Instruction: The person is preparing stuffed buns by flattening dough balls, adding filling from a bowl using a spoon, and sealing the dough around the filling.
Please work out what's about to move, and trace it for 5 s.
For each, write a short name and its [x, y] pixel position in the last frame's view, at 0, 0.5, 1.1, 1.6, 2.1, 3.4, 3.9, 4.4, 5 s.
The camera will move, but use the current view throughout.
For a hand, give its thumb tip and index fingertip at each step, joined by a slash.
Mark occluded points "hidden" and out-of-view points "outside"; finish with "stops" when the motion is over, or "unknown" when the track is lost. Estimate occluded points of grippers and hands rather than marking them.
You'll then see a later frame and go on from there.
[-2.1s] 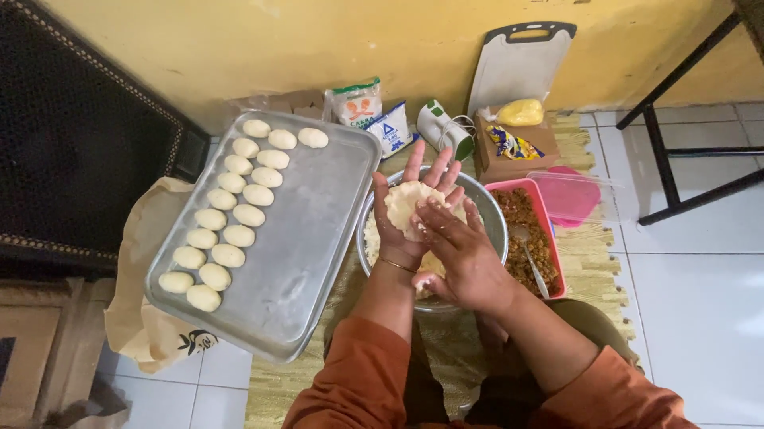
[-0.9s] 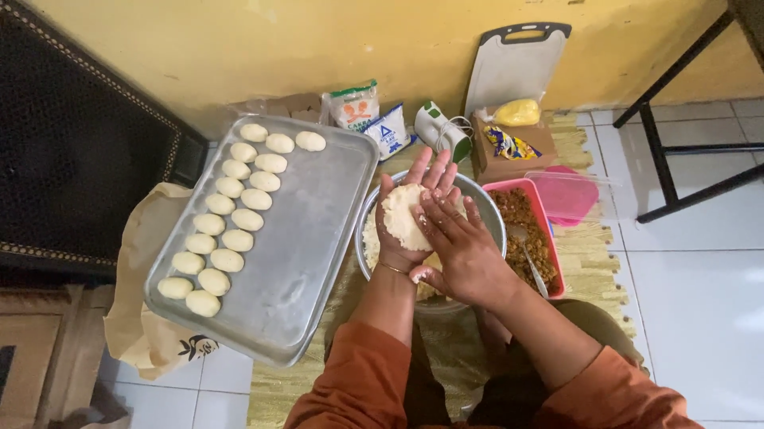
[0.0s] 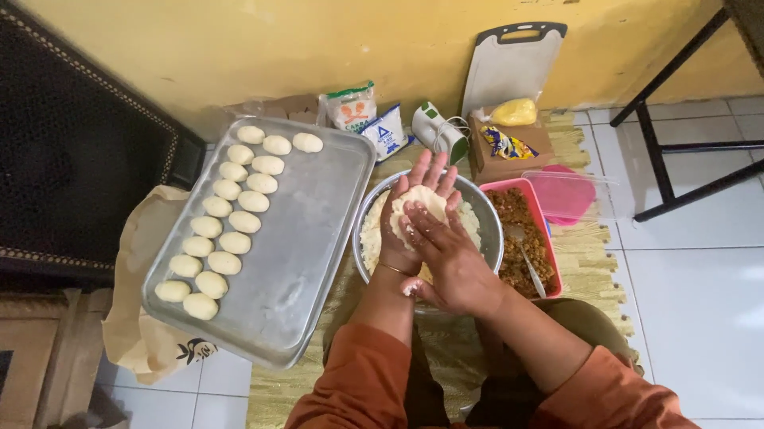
flattened dough disc: [415, 211] [410, 210] [407, 212] [382, 203] [333, 206] [364, 209] [380, 213] stops
left hand: [401, 177]/[427, 151] [376, 176]/[418, 147] [366, 180]/[411, 146] [342, 177]/[383, 141] [288, 190]/[320, 149] [318, 181]/[356, 142] [334, 181]/[378, 147] [339, 180]/[384, 144] [335, 182]/[377, 144]
right hand: [402, 293]/[402, 219] [407, 288]/[407, 227] [433, 232]/[438, 223] [437, 218]/[440, 164] [461, 282]/[464, 270] [466, 276]/[467, 272] [431, 211]/[420, 186] [409, 213]/[407, 218] [437, 215]/[425, 206]

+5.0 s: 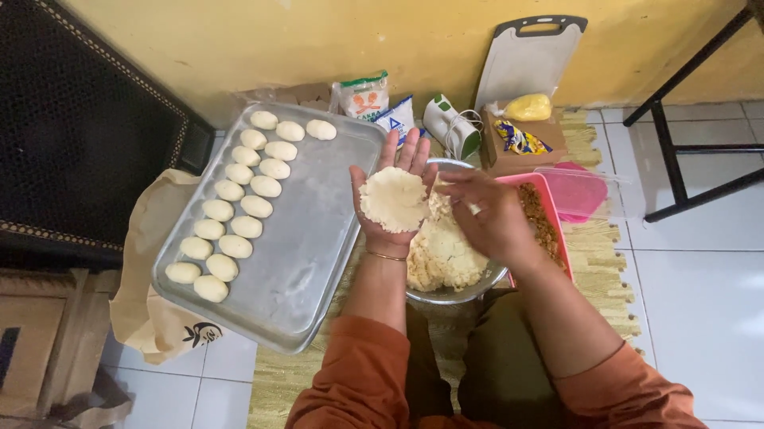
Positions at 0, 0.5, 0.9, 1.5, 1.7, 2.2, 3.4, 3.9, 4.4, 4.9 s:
flattened dough disc: [394, 199] [406, 201] [436, 200] [452, 201] [453, 201] [455, 199] [452, 201] [454, 206] [468, 210] [457, 197]
metal spoon: [535, 243] [535, 243] [529, 236] [526, 233] [524, 231] [529, 199] [534, 215] [553, 214] [524, 210] [489, 205]
left hand: [348, 168]/[392, 131] [385, 161]/[414, 130] [409, 163]/[434, 132] [430, 168]/[454, 141] [433, 167]/[457, 141] [433, 166]/[456, 140] [431, 167]/[454, 141] [433, 174]/[456, 153] [446, 175]/[470, 154] [431, 164]/[454, 138]
right hand: [451, 202]/[439, 194] [409, 245]/[424, 206] [517, 194]/[502, 181] [533, 255]/[538, 259] [533, 253]/[535, 259] [535, 215]/[536, 215] [533, 228]/[532, 227] [562, 231]/[557, 229] [545, 238]/[534, 220] [506, 231]/[500, 222]

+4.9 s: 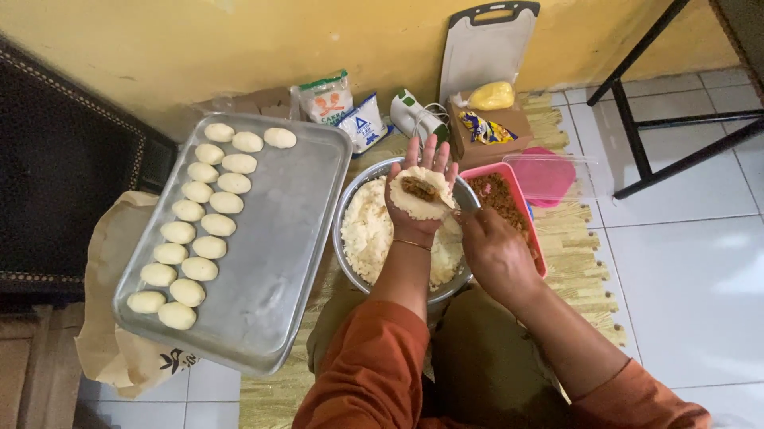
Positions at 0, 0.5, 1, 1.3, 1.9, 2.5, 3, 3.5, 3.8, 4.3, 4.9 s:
metal spoon: [444, 203] [446, 194] [505, 204] [498, 209] [509, 210] [513, 206] [506, 208] [506, 209] [517, 194] [457, 194] [448, 191]
right hand: [469, 225]/[463, 217] [470, 226]/[467, 216] [517, 218]/[517, 216] [512, 217]/[512, 216] [518, 220]/[515, 217] [521, 224]/[518, 215] [515, 222]/[512, 217] [521, 224]/[518, 215] [542, 218]/[535, 203] [476, 222]/[472, 210] [475, 224]/[467, 213]

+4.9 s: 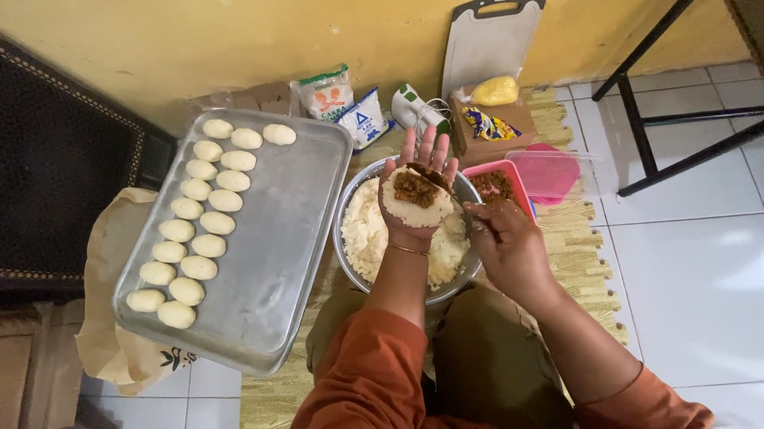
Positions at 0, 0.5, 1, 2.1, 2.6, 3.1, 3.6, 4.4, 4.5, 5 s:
flattened dough disc: [417, 198] [414, 197] [422, 198] [420, 198] [418, 199] [419, 203] [404, 204] [402, 207] [400, 207] [421, 205]
metal spoon: [451, 193] [522, 187] [476, 197] [483, 196] [514, 208] [514, 209] [506, 211] stops
left hand: [386, 161]/[409, 128] [384, 161]/[407, 125] [396, 163]/[418, 132] [394, 165]/[415, 135] [390, 165]/[412, 136] [392, 166]/[417, 132] [391, 167]/[414, 136] [382, 167]/[405, 131] [377, 167]/[401, 131] [407, 169]/[429, 139]
right hand: [479, 226]/[471, 215] [537, 222]/[532, 207] [510, 230]/[496, 218] [530, 229]/[517, 208] [531, 231]/[525, 223] [518, 223]/[517, 212] [411, 208]/[405, 191] [422, 214]/[418, 206] [424, 217]/[418, 202] [433, 205]/[428, 201]

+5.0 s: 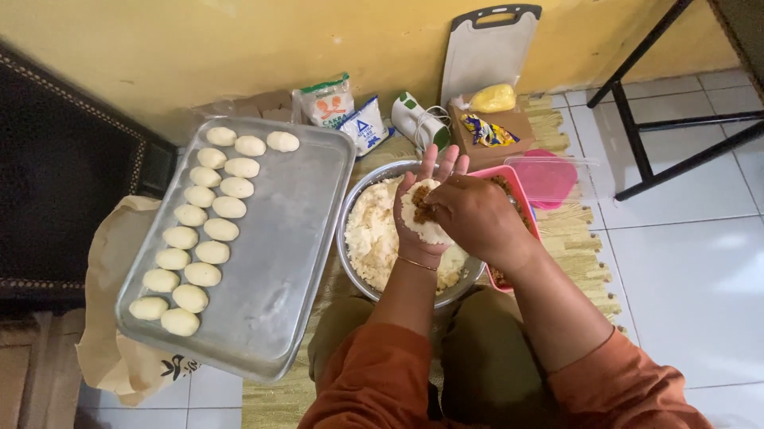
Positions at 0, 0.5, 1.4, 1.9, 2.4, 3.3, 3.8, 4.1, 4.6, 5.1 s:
flattened dough disc: [424, 211] [445, 214] [440, 211] [427, 213] [398, 213] [377, 215] [398, 208] [425, 206] [450, 202] [395, 197]
left hand: [410, 175]/[431, 146] [424, 177]/[447, 152] [416, 176]/[440, 150] [397, 172]/[430, 140] [377, 175]/[401, 143] [343, 178]/[366, 141] [376, 171]/[401, 138] [393, 169]/[422, 138] [424, 169]/[451, 144] [363, 162]/[387, 129]
right hand: [437, 210]/[432, 206] [474, 211]/[465, 198] [496, 199]/[494, 188] [495, 216]/[496, 208] [397, 229]/[394, 193] [399, 226]/[388, 203] [416, 207]/[413, 203] [487, 189]/[476, 174] [516, 178]/[507, 165] [486, 196]/[486, 195]

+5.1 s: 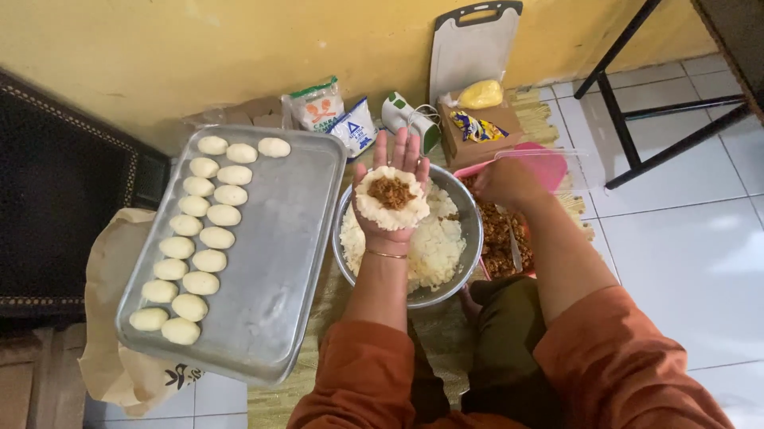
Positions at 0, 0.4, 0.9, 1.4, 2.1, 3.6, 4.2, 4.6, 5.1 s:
flattened dough disc: [392, 198] [382, 207] [388, 206] [388, 205] [393, 207] [374, 212] stops
left hand: [358, 165]/[380, 131] [347, 176]/[369, 140] [354, 173]/[376, 139] [353, 173]/[374, 138] [360, 174]/[382, 141] [340, 175]/[363, 139] [350, 174]/[373, 137] stops
right hand: [482, 193]/[482, 191] [450, 214]/[455, 218] [455, 213]/[455, 221] [454, 213]/[458, 212] [421, 172]/[404, 168] [403, 239]/[394, 188] [403, 233]/[384, 177] [407, 236]/[383, 175] [396, 223]/[396, 205]

